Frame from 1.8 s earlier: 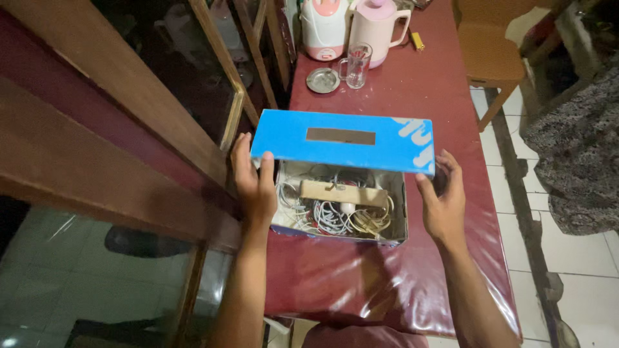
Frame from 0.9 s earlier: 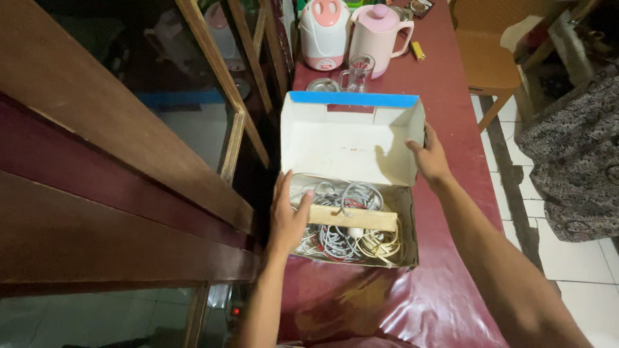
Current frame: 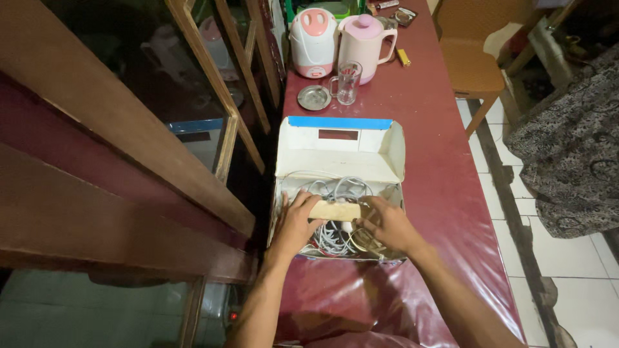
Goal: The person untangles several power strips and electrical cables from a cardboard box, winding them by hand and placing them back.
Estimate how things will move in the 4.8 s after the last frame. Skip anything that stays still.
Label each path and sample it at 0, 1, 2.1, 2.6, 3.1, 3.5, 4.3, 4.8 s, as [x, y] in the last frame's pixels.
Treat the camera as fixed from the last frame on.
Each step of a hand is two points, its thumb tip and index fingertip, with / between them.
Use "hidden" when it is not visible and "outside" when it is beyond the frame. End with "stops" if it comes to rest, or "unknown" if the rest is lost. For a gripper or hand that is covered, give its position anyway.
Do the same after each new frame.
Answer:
beige power strip with cord: [337, 211] [376, 164] [405, 169] [394, 187] [381, 204] stops
left hand: [325, 223]/[320, 197] [336, 200]/[321, 182] [343, 222]/[341, 219] [311, 215]/[314, 222] [342, 220]/[339, 228] [348, 225]/[348, 227] [337, 221]/[331, 240] [335, 219]/[324, 238]
right hand: [359, 221]/[362, 199] [361, 197]/[379, 162] [374, 186]/[393, 168] [370, 202]/[391, 191] [368, 210]/[390, 194] [355, 239]/[358, 229] [372, 219]/[381, 219] [377, 215]/[385, 208]

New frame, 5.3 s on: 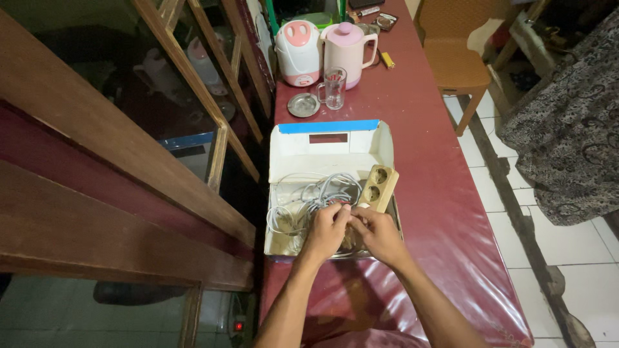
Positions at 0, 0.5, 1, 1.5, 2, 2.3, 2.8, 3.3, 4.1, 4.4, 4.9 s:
beige power strip with cord: [373, 197] [373, 198] [373, 202] [377, 200] [385, 194] [405, 178] [419, 158] [479, 169] [485, 170] [464, 165] [437, 158]
left hand: [349, 206]/[347, 216] [344, 221]/[341, 238] [307, 198]/[322, 213] [355, 230]/[345, 216] [341, 233]/[341, 214] [351, 218]/[345, 211] [360, 196]/[353, 186] [346, 172]/[348, 163] [426, 152]/[430, 137] [441, 153]/[443, 133] [389, 139]/[382, 118]
right hand: [350, 219]/[349, 215] [365, 201]/[369, 209] [384, 197]/[389, 198] [376, 212]/[388, 213] [380, 201]/[395, 200] [395, 188]/[413, 181] [408, 176]/[429, 161] [468, 179]/[482, 175] [488, 174]/[500, 168] [462, 168]/[466, 165] [439, 156]/[449, 162]

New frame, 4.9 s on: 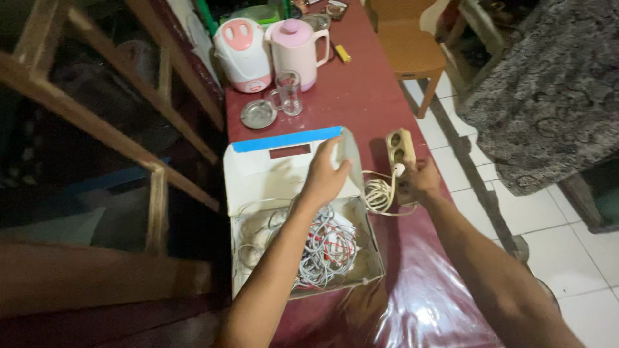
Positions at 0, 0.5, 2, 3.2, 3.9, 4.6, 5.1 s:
beige power strip with cord: [403, 166] [394, 177] [408, 201] stops
red and white cable bundle: [334, 247] [334, 247] [322, 240] [307, 231] [305, 222] [438, 202] [502, 177]
left hand: [349, 160]/[338, 136] [277, 224]/[271, 221] [306, 299]/[291, 278] [271, 244]/[272, 255] [274, 230]/[273, 200] [364, 268]/[351, 210] [355, 202]/[352, 216]
right hand: [405, 161]/[416, 164] [403, 170]/[409, 164] [323, 229]/[327, 225] [292, 268]/[280, 236] [313, 204]/[300, 209] [536, 100]/[469, 114] [587, 100]/[545, 114]

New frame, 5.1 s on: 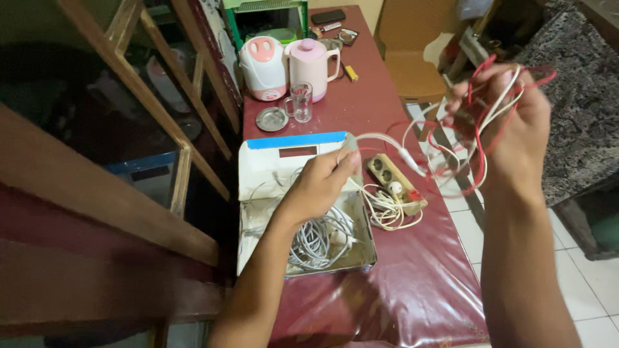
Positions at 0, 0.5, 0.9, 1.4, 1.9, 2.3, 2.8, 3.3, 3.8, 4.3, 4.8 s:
red and white cable bundle: [459, 130] [416, 177] [396, 179] [387, 187] stops
coiled grey cable: [313, 240] [313, 240] [313, 240] [313, 240] [312, 214] [313, 211] [314, 189] [380, 154] [432, 104] [391, 119] [373, 134]
left hand: [354, 159]/[351, 176] [408, 155]/[406, 156] [392, 166]/[391, 168] [295, 172]/[291, 168] [286, 222]/[292, 222] [300, 221]/[303, 211] [271, 198]/[261, 184] [334, 161]/[319, 152] [380, 131]/[364, 126] [356, 150]/[345, 144] [328, 194]/[324, 190]
right hand: [504, 70]/[482, 81] [434, 172]/[425, 166] [400, 165]/[403, 156] [352, 175]/[354, 167] [291, 238]/[310, 216] [300, 234]/[310, 210] [340, 190]/[341, 165] [427, 166]/[430, 140] [467, 119]/[476, 98] [409, 121]/[423, 113] [383, 123]/[390, 129]

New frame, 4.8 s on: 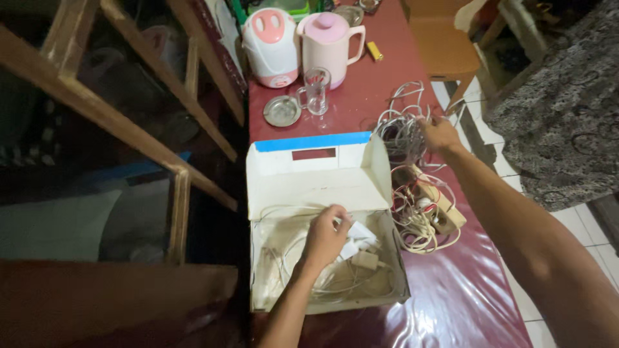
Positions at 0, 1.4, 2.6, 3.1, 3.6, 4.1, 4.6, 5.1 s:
white charger block: [362, 234] [344, 257] [340, 267] [311, 279] [307, 254] [305, 270] [311, 273] [380, 284]
bunch of white chargers with cables: [362, 258] [362, 258] [362, 258] [346, 239] [338, 249] [344, 235] [405, 204] outside
left hand: [349, 219]/[344, 211] [349, 292]/[346, 273] [343, 301]/[347, 283] [316, 306]/[307, 284] [313, 261]/[300, 257] [313, 272]/[306, 264] [323, 278]/[319, 266] [400, 293]/[395, 278]
right hand: [418, 120]/[424, 126] [361, 269]/[352, 265] [351, 275]/[352, 282] [367, 256]/[365, 261] [355, 295]/[357, 267] [365, 272]/[357, 251] [454, 287]/[434, 245] outside

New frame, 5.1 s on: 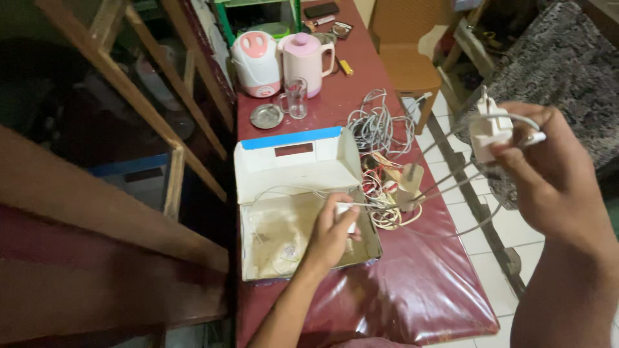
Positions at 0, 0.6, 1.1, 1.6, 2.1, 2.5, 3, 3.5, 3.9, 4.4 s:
white charger block: [345, 216] [409, 230] hidden hidden hidden hidden [425, 247] stops
bunch of white chargers with cables: [490, 133] [457, 212] [435, 215] [435, 224] [430, 222] [429, 222] [422, 225] [417, 226] [424, 225] [436, 222]
left hand: [356, 210]/[354, 204] [415, 236]/[404, 211] [410, 242]/[409, 216] [426, 236]/[420, 243] [425, 228]/[426, 231] [421, 228]/[424, 234] [411, 226]/[412, 238] [402, 237]/[392, 228] [409, 223]/[409, 228] [423, 207]/[424, 219]
right hand: [502, 148]/[501, 120] [460, 215]/[461, 212] [441, 233]/[445, 221] [434, 241]/[441, 235] [436, 238]/[431, 243] [434, 239]/[426, 247] [438, 245]/[434, 254] [431, 237]/[425, 213] [432, 236]/[428, 213] [441, 232]/[449, 215]

